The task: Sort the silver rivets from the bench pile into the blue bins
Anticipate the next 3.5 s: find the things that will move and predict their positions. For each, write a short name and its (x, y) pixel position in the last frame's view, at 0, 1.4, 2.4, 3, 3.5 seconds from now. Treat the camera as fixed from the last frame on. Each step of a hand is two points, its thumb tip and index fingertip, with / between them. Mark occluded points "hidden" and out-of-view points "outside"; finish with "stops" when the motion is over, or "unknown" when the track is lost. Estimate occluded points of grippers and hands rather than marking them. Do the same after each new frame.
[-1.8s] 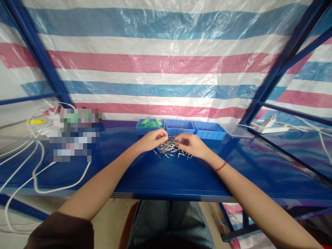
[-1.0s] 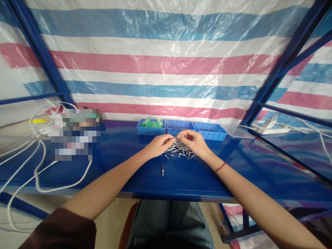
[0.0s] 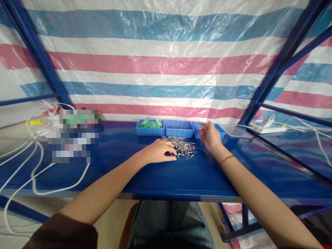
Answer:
silver rivet: hidden (153, 165) (153, 165) (174, 138) (180, 133)
left hand: (177, 159)/(176, 157) (177, 141)/(176, 142) (154, 165)/(149, 166) (176, 141)/(175, 145) (183, 136)/(182, 135)
right hand: (208, 119)/(200, 123) (176, 139)/(178, 139) (203, 122)/(199, 125) (174, 140)/(172, 140) (182, 133)/(181, 134)

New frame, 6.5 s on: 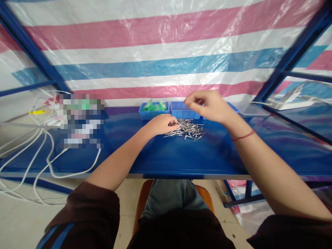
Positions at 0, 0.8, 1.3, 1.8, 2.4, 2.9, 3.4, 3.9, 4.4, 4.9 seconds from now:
left hand: (177, 128)/(176, 127) (180, 113)/(181, 119) (181, 113)/(181, 111) (180, 124)/(180, 124) (179, 127)/(181, 123) (176, 115)/(178, 116) (179, 115)/(180, 117) (180, 115)/(180, 113) (178, 120)/(178, 122) (176, 132)/(170, 133)
right hand: (185, 108)/(183, 111) (181, 114)/(181, 113) (182, 112)/(180, 113) (217, 92)/(207, 104) (187, 112)/(191, 121) (189, 116)/(184, 113) (182, 113)/(182, 113) (183, 113)/(181, 115) (210, 97)/(206, 104) (192, 106)/(190, 114)

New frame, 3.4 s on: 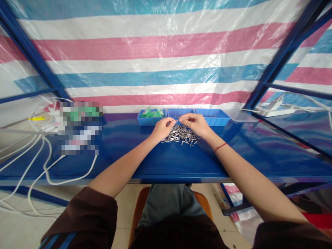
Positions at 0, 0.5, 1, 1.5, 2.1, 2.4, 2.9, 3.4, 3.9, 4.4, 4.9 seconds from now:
left hand: (175, 122)/(176, 124) (176, 121)/(176, 120) (174, 126)/(175, 128) (173, 137)/(167, 138) (175, 125)/(175, 128) (175, 125)/(173, 131) (175, 122)/(174, 122) (175, 131)/(176, 132) (177, 126)/(178, 127) (177, 121)/(175, 124) (178, 122)/(179, 123)
right hand: (178, 120)/(178, 120) (179, 120)/(178, 121) (203, 105)/(199, 112) (187, 113)/(186, 120) (176, 125)/(175, 124) (175, 124)/(175, 123) (178, 120)/(178, 121) (205, 105)/(205, 111) (180, 127)/(177, 125) (179, 119)/(179, 119) (179, 118)/(179, 117)

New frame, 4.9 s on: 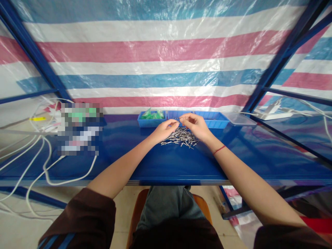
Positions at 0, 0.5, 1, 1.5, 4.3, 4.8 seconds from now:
left hand: (178, 124)/(179, 125) (176, 122)/(176, 121) (176, 134)/(176, 132) (175, 131)/(175, 132) unknown
right hand: (179, 120)/(179, 119) (179, 121)/(179, 123) (206, 111)/(205, 112) (185, 122)/(185, 126) (200, 111)/(205, 104) (193, 121)/(191, 117)

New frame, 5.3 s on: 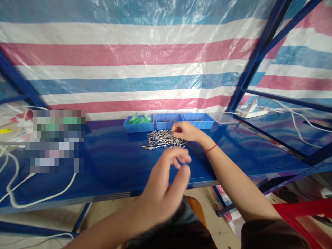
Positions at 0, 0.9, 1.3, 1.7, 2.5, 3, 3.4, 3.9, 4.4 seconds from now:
silver rivet: hidden hidden hidden hidden (164, 125) (166, 125) (165, 125) (188, 113) hidden
right hand: (175, 135)/(175, 136) (166, 126)/(166, 126) (169, 123)/(170, 126) (188, 112)/(186, 116) (166, 136)/(164, 135) (167, 124)/(168, 127) (166, 126)/(167, 126) (183, 113)/(185, 117) (172, 124)/(173, 128)

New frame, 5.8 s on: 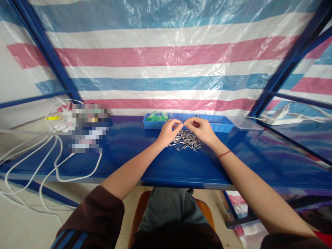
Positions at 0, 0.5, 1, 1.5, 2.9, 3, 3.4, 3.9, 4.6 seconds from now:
left hand: (182, 125)/(182, 125) (177, 128)/(180, 124) (185, 137)/(186, 137) (180, 132)/(181, 133) (180, 123)/(180, 127) (182, 125)/(182, 129) (185, 128)/(184, 130) (181, 124)/(180, 123) (179, 137)/(175, 129)
right hand: (184, 124)/(184, 125) (208, 113)/(204, 117) (190, 122)/(189, 126) (185, 135)/(181, 135) (184, 122)/(185, 124) (185, 121)/(186, 124) (183, 125)/(185, 126) (184, 125)/(185, 130) (195, 126)/(196, 126)

